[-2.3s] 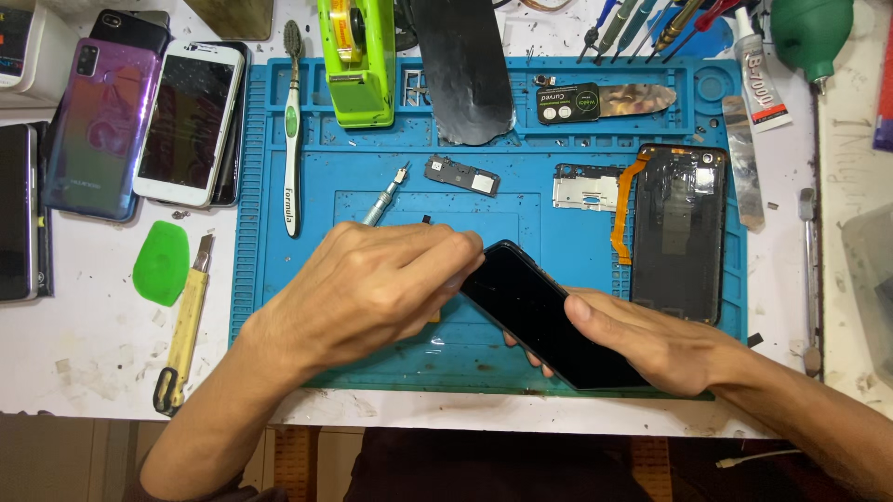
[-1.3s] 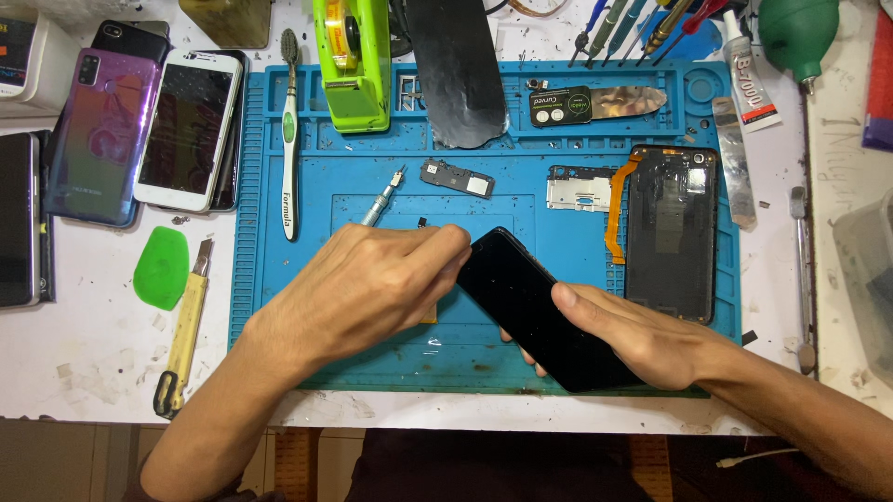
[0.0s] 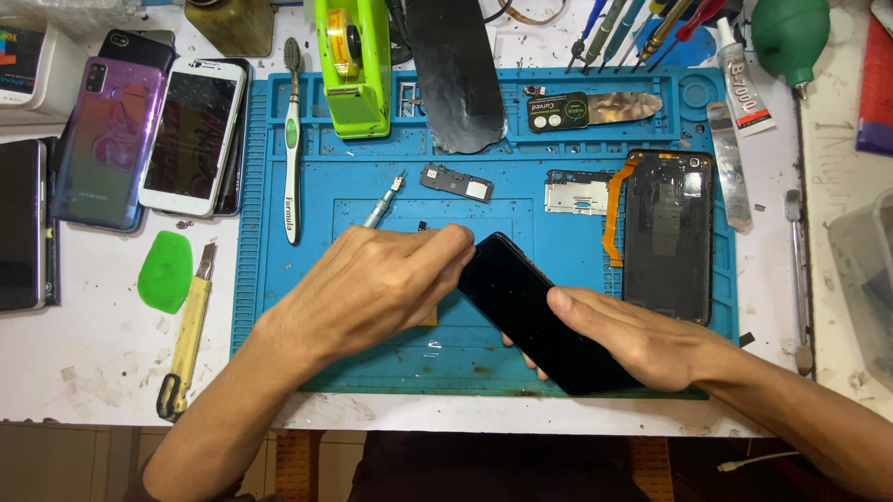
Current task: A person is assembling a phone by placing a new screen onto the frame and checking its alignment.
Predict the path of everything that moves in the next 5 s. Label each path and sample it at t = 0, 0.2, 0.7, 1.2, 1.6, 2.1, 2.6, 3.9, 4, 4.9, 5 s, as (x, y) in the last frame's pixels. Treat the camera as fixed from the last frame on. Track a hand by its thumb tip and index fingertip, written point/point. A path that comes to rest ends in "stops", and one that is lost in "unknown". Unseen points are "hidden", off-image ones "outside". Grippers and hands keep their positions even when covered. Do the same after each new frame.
black phone screen and frame assembly: (541, 317) (542, 319) (539, 320) (537, 322) (537, 324) (538, 323) (537, 326) (602, 220) (632, 194) (528, 274) (527, 271)
light blue plastic card: hidden hidden hidden hidden hidden hidden hidden (320, 146) (327, 146) (358, 174) (355, 187)
left hand: (457, 254)/(435, 266) (456, 257)/(434, 266) (452, 265)/(435, 266) (457, 265)/(437, 266) (453, 268)/(437, 268) (456, 262)/(441, 264) (459, 265)/(445, 265) (317, 121)/(313, 105) (336, 127)/(319, 116) (456, 208)/(445, 211) (477, 231)/(458, 235)
right hand: (555, 292)/(506, 347) (550, 294)/(507, 350) (548, 296)/(508, 351) (544, 297)/(513, 358) (545, 297)/(517, 359) (545, 303)/(512, 358) (544, 301)/(516, 359) (669, 186)/(545, 207) (712, 164)/(571, 170) (573, 239)/(496, 249) (574, 238)/(500, 236)

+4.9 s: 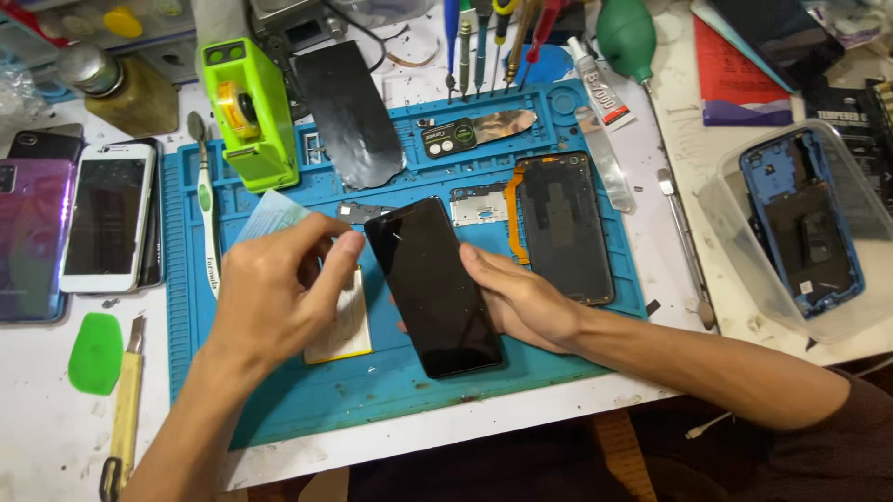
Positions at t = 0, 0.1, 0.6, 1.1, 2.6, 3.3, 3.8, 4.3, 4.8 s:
black phone screen and frame assembly: (434, 287) (435, 285) (431, 286) (450, 294) (454, 323) (466, 246) stops
flat metal pry blade with black label: (479, 132) (479, 132) (479, 132) (479, 132) (399, 134) (389, 243) (397, 272) (396, 273) (400, 279)
left hand: (355, 241)/(350, 246) (383, 258)/(369, 265) (371, 252)/(370, 254) (359, 192)/(368, 187) (394, 159)/(397, 122) (386, 247)/(400, 248) (406, 268)/(419, 274) (406, 266)/(421, 271) (411, 273)/(413, 288)
right hand: (462, 248)/(405, 271) (464, 247)/(409, 258) (459, 255)/(428, 233) (444, 287)/(414, 240) (447, 317)/(407, 273) (458, 266)/(458, 197) (458, 265)/(458, 199) (455, 260)/(455, 194) (453, 266)/(453, 203)

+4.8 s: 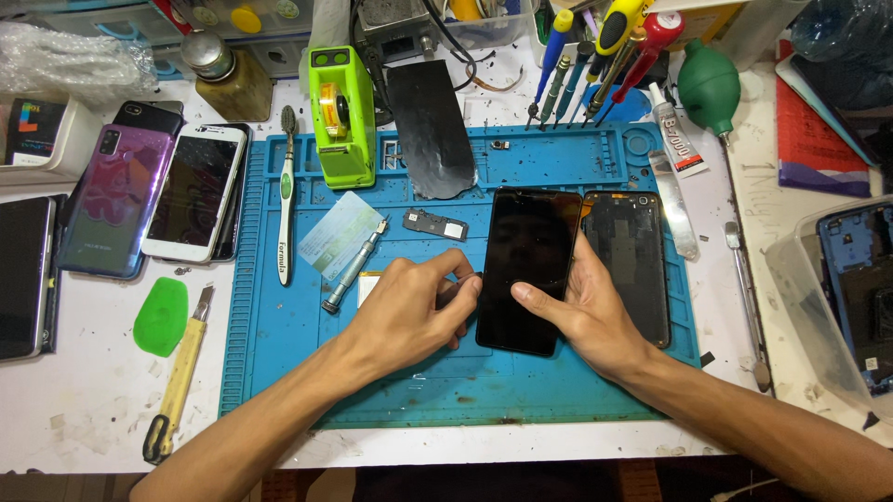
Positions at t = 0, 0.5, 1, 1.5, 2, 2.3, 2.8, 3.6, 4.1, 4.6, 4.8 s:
left hand: (477, 286)/(475, 301) (476, 280)/(478, 294) (476, 282)/(477, 298) (472, 277)/(474, 297) (472, 281)/(474, 307) (474, 284)/(470, 312) (477, 291)/(465, 322) (474, 303)/(473, 330) (476, 300)/(477, 325) stops

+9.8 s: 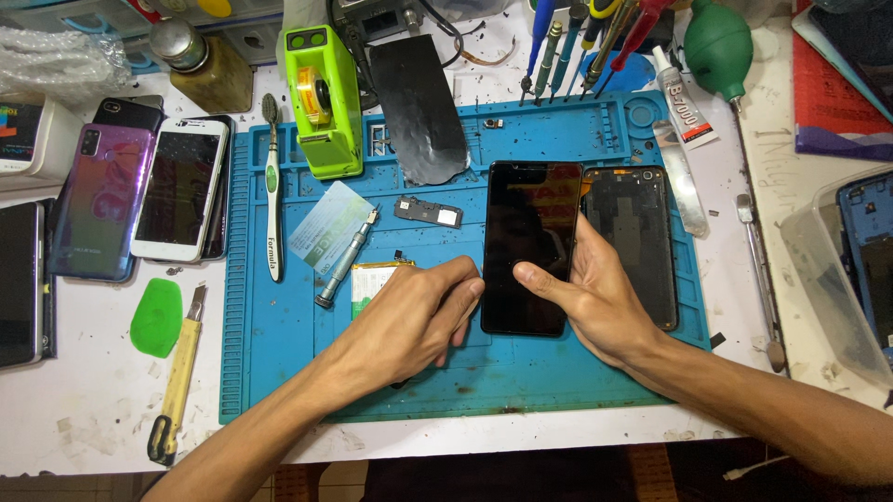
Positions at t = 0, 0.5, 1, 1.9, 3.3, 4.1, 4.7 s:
black phone screen and frame assembly: (530, 248) (531, 247) (530, 248) (536, 242) (531, 248) (517, 265) (511, 273)
left hand: (477, 285)/(477, 317) (476, 284)/(476, 318) (476, 277)/(477, 312) (468, 275)/(473, 302) (467, 270)/(472, 290) (458, 262)/(462, 284) (450, 258)/(457, 280)
right hand: (524, 261)/(527, 201) (524, 266)/(527, 211) (524, 263)/(524, 211) (527, 256)/(534, 197) (529, 266)/(530, 200) (506, 292)/(504, 213) (501, 304)/(493, 234)

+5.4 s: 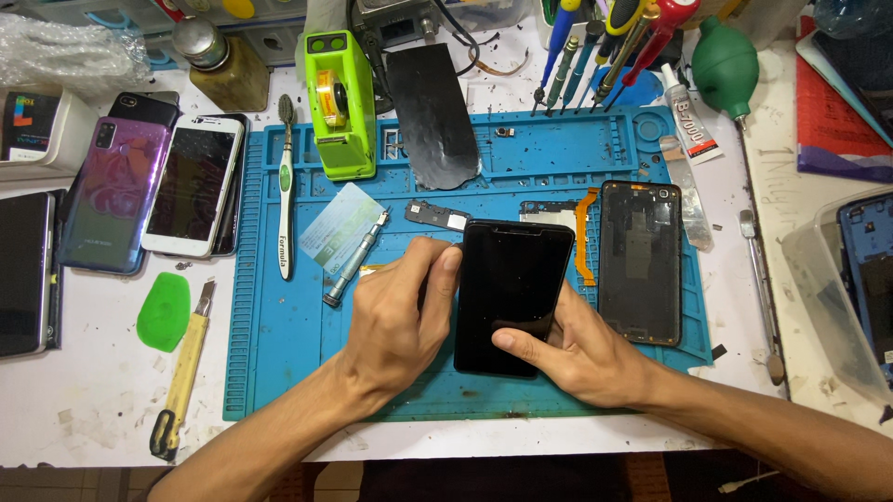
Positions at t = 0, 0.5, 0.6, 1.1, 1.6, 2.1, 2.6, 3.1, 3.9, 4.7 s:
black phone screen and frame assembly: (512, 296) (510, 301) (507, 307) (530, 299) (548, 341) (539, 349) (539, 350) (538, 354) stops
left hand: (448, 255)/(457, 274) (445, 267)/(449, 271) (439, 269)/(445, 270) (463, 294)/(437, 299) (488, 349)/(464, 329) (455, 337)/(453, 358) (444, 342)/(458, 361) (439, 348)/(457, 370) (446, 357)/(468, 376) (480, 400)/(462, 382)
right hand: (508, 333)/(492, 271) (497, 343)/(504, 324) (496, 348)/(498, 337) (521, 326)/(516, 297) (523, 373)/(606, 345) (525, 383)/(552, 374) (516, 381)/(553, 378) (511, 388)/(551, 379) (528, 373)/(545, 400) (526, 396)/(546, 398)

